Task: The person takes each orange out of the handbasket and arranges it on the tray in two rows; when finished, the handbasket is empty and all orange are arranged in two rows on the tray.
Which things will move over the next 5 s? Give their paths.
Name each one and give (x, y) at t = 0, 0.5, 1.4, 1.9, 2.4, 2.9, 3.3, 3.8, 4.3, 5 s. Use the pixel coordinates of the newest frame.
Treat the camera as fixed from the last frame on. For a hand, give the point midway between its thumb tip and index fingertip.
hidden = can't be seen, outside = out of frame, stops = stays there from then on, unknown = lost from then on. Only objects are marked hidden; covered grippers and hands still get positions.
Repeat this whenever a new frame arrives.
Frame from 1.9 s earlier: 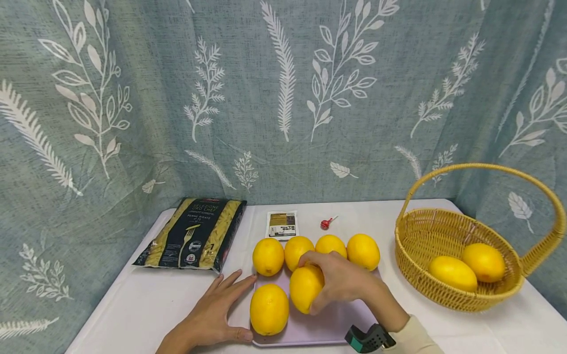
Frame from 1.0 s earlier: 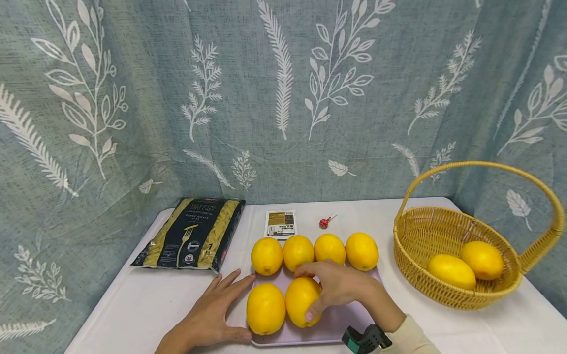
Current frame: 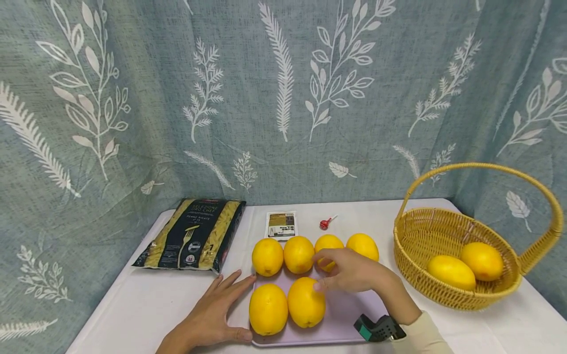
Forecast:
orange: (482, 262) (482, 262) (482, 262) (482, 262) (482, 262) (482, 262) (481, 260) (479, 258) (478, 257) (470, 254)
right hand: (301, 271) (318, 253) (366, 228) (395, 220) (424, 218) (435, 227) (435, 232) (439, 236) (447, 240) (445, 241)

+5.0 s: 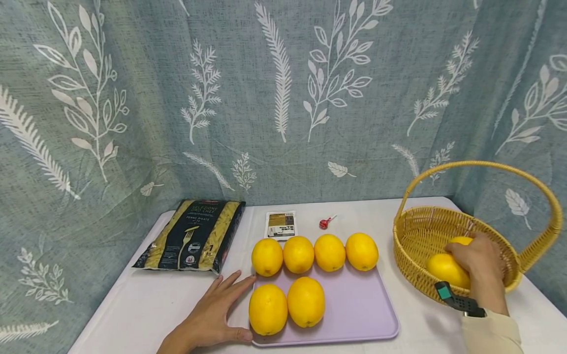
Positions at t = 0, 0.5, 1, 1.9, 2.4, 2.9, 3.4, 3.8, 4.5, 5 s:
orange: (468, 253) (464, 242) (454, 232) (430, 223) (407, 221) (386, 226) (366, 236) (354, 247) (342, 268) (338, 279)
right hand: (444, 239) (447, 227) (435, 218) (411, 209) (387, 211) (366, 217) (348, 227) (335, 244) (326, 265) (322, 279)

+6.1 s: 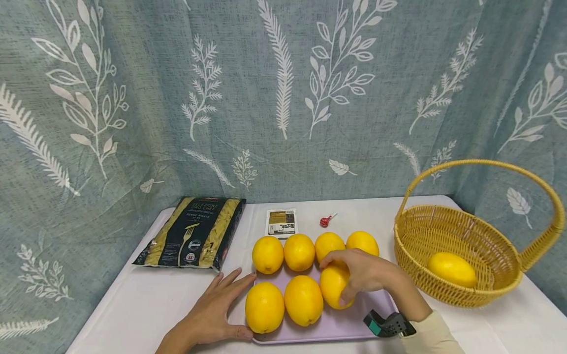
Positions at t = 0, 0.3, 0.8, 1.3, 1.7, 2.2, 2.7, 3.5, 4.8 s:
right hand: (319, 282) (320, 279) (324, 272) (330, 264) (334, 260) (343, 252) (354, 245) (371, 238) (396, 239)

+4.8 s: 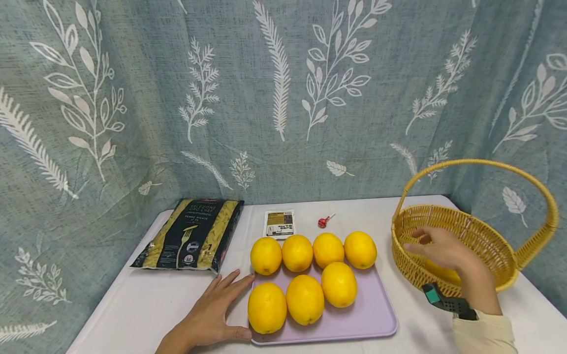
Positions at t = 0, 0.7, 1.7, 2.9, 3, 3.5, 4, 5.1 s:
orange: (444, 270) (444, 270) (447, 269) (432, 248) (430, 247) (420, 241) (413, 239) (390, 247)
right hand: (394, 238) (412, 244) (416, 258) (407, 233) (404, 232) (395, 230) (388, 228) (364, 240)

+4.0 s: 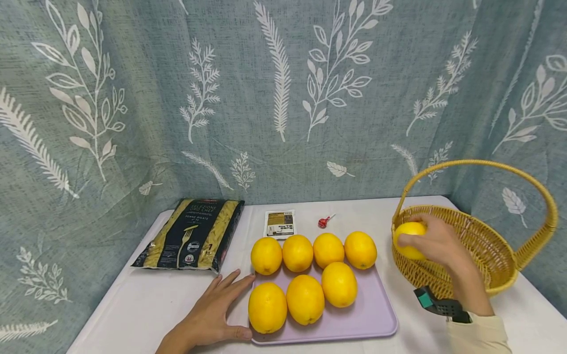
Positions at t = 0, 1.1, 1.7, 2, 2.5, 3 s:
orange: (413, 241) (390, 248) (381, 259) (378, 264) (377, 267) hidden
right hand: (389, 229) (364, 240) (356, 254) (354, 259) (353, 262) unknown

